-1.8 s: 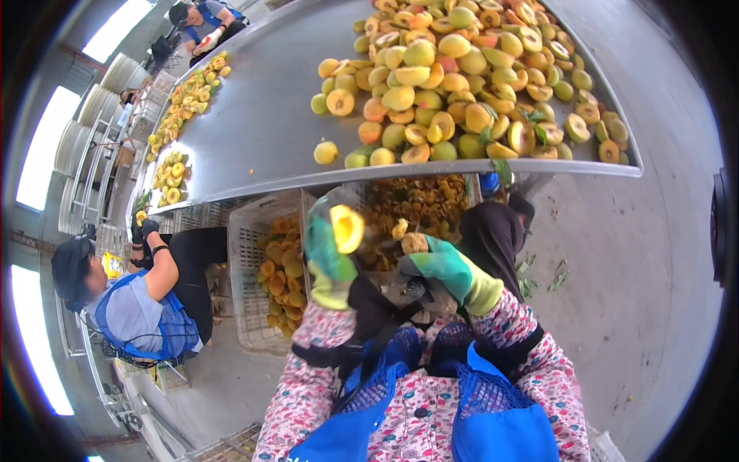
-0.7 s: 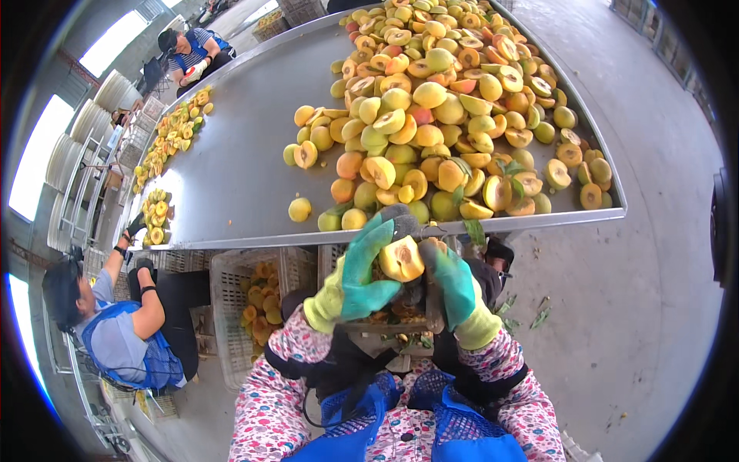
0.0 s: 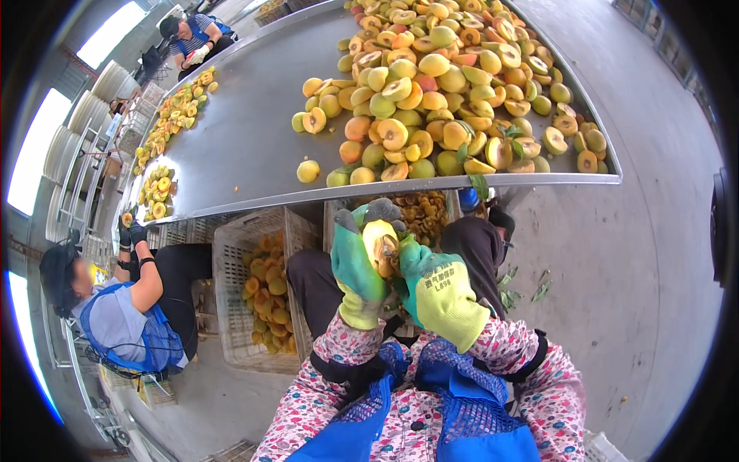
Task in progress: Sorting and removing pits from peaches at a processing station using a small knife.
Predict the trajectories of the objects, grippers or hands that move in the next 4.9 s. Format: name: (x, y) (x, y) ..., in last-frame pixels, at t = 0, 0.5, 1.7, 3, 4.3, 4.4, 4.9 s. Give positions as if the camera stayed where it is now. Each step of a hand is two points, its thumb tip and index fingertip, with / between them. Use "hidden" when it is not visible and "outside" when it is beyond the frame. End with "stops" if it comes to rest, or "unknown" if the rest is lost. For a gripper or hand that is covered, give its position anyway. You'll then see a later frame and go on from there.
small pitting knife: (394, 256) (419, 258) (411, 250) (438, 240) (413, 251) (413, 246) (416, 269)
yellow peach half: (380, 245) (411, 244) (403, 232) (391, 229) (408, 244) (406, 241) (408, 262)
left hand: (338, 219)/(384, 209) (390, 204)/(423, 217) (383, 205)/(401, 200) (378, 227)/(380, 208) (392, 215)/(409, 208) (400, 208)/(417, 209) (409, 226)/(423, 227)
right hand: (405, 281)/(410, 256) (422, 286)/(427, 267) (411, 280)/(414, 247) (420, 239)/(423, 243) (420, 286)/(425, 278) (429, 283)/(430, 273) (422, 296)/(427, 282)

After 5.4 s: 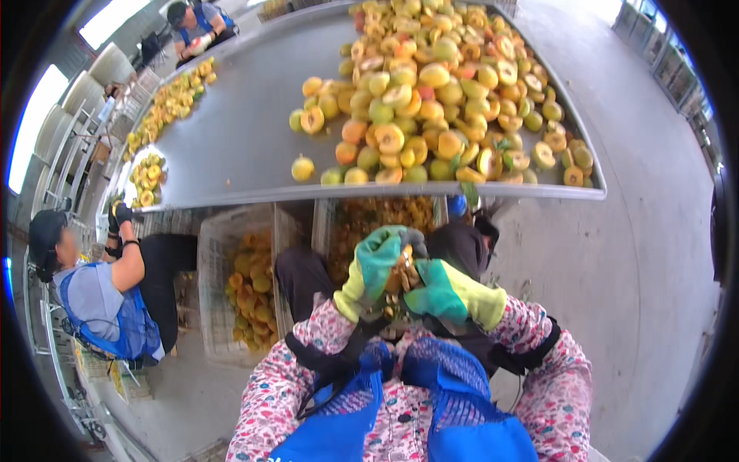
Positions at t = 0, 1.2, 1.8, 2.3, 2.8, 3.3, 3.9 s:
small pitting knife: (406, 273) (388, 273) (385, 291) (389, 306) (392, 246) (426, 211) (430, 228)
yellow peach half: (400, 269) (383, 264) (380, 286) (384, 305) hidden hidden hidden
left hand: (397, 239)/(415, 241) (373, 241)/(382, 232) (375, 255)/(391, 259) (390, 278)/(403, 280) (240, 246)/(234, 239) (359, 175)/(354, 154) (384, 142)/(375, 129)
right hand: (409, 307)/(410, 304) (380, 300)/(380, 291) (378, 312)/(383, 315) (392, 333)/(392, 336) (389, 278)/(378, 267) (418, 211)/(409, 213) (418, 229)/(415, 231)

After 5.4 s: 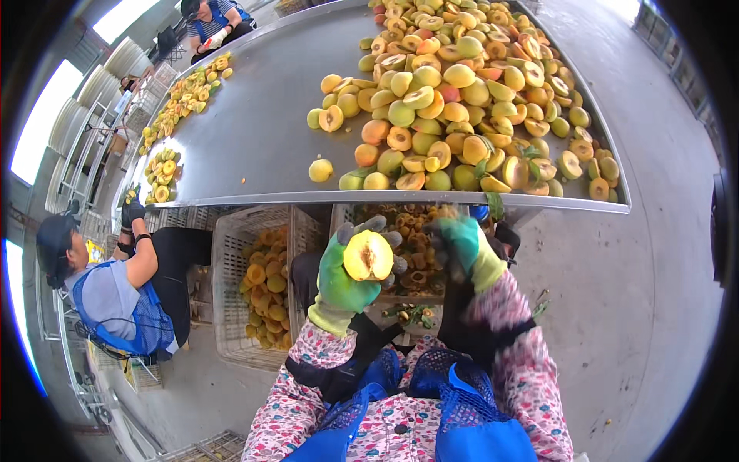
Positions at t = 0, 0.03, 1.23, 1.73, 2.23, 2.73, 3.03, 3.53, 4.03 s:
small pitting knife: (445, 219) (451, 212) (412, 250) (426, 261) (439, 271) (416, 278) (411, 278) (417, 289) (421, 299)
yellow peach half: (368, 255) (369, 255) (407, 244) (417, 254) (426, 262) (407, 273) (410, 277) (415, 284) (421, 291)
left hand: (338, 229)/(381, 225) (338, 228)/(381, 224) (400, 216)/(413, 216) (415, 237)/(417, 233) (425, 226)/(438, 235) (412, 247)/(420, 249) (398, 254)/(405, 240) (396, 261)/(404, 252) (426, 262)/(435, 266)
right hand: (436, 225)/(436, 228) (438, 222)/(439, 224) (416, 282)/(419, 260) (413, 295)/(416, 278) (442, 286)/(439, 269) (415, 302)/(423, 285) (406, 304)/(411, 289) (408, 315)/(410, 296) (422, 321)/(429, 306)

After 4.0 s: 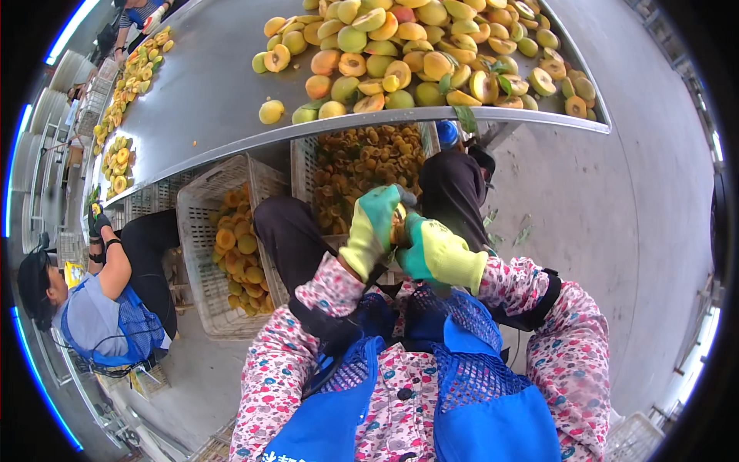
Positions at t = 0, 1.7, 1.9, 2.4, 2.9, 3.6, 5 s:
small pitting knife: (400, 231) (397, 246) (389, 245) (388, 209) (389, 204) (400, 209) (411, 205)
yellow peach half: (397, 222) (390, 240) (381, 241) (359, 206) (352, 204) (394, 206) (404, 201)
left hand: (398, 190)/(409, 193) (395, 223)/(393, 230) (387, 218)/(386, 226) (333, 181)/(342, 167) (325, 188)/(355, 172) (380, 193)/(386, 175) (407, 178)/(422, 174)
right hand: (404, 255)/(409, 238) (400, 271)/(405, 260) (397, 265)/(403, 256) (381, 215)/(378, 212) (386, 229)/(393, 214) (397, 244)/(401, 223) (414, 233)/(412, 234)

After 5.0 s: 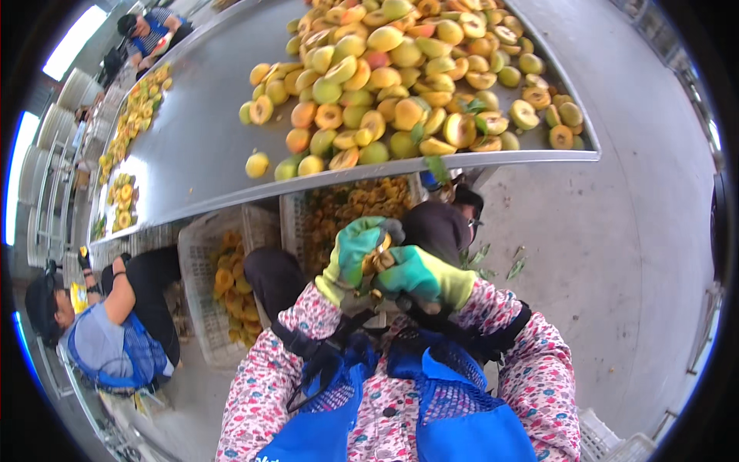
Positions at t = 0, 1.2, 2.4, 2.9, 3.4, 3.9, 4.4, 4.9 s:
small pitting knife: (381, 261) (345, 246) (442, 219) (368, 257) (397, 235) (370, 236) (370, 258) (369, 258)
yellow peach half: (375, 256) (267, 263) hidden hidden hidden hidden hidden hidden
yellow peach half: (460, 129) (460, 129) (404, 207) (354, 248) (367, 234) (346, 246) (353, 249) (364, 247)
green leaf sprig: (476, 109) (476, 109) (433, 170) (329, 232) (330, 232) hidden hidden hidden
left hand: (376, 235)/(392, 228) (244, 252)/(255, 235) (419, 200)/(412, 173) (338, 244)/(340, 235) (325, 253)/(319, 227) (326, 224)/(356, 224) (326, 238)/(347, 223) (343, 231)/(365, 220)
right hand: (384, 288)/(383, 288) (345, 267)/(349, 261) (433, 204)/(419, 211) (354, 251)/(351, 255) (376, 230)/(367, 228) (361, 234)/(360, 241) (367, 274)/(379, 266) (369, 283)/(376, 266)

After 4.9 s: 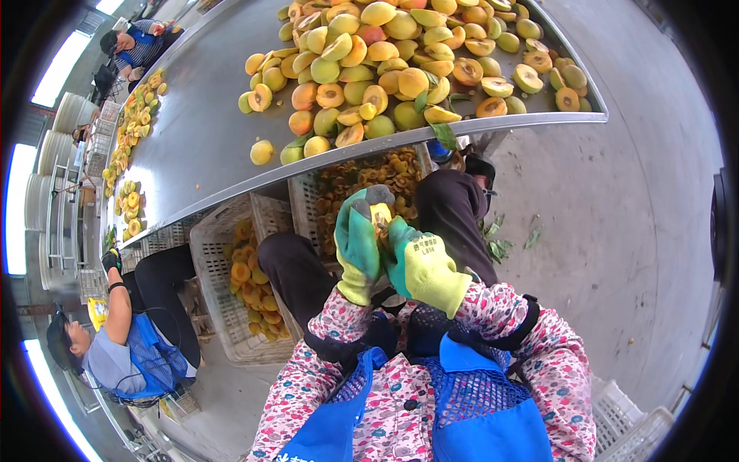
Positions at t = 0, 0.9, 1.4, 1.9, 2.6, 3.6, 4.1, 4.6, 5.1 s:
small pitting knife: (386, 231) (382, 239) (366, 252) (378, 204) (388, 214) (415, 155) (377, 207) (377, 217) (378, 226)
yellow peach half: (380, 219) (381, 226) (369, 239) (265, 235) hidden hidden hidden hidden hidden
yellow peach half: (337, 47) (337, 47) (337, 47) (337, 47) (337, 47) (374, 148) (335, 213) (362, 224) (370, 212)
left hand: (356, 204)/(378, 191) (362, 189)/(390, 194) (363, 208)/(385, 211) (244, 229)/(250, 207) (196, 234)/(186, 229) (364, 177)/(389, 141) (297, 180)/(337, 169) (328, 192)/(360, 187) (343, 183)/(368, 180)
right hand: (387, 257)/(394, 239) (382, 268)/(381, 274) (366, 274)/(374, 286) (369, 221)/(372, 225) (380, 224)/(379, 227) (400, 157)/(392, 160) (365, 232)/(380, 221) (403, 234)/(401, 213) (385, 259)/(387, 231)

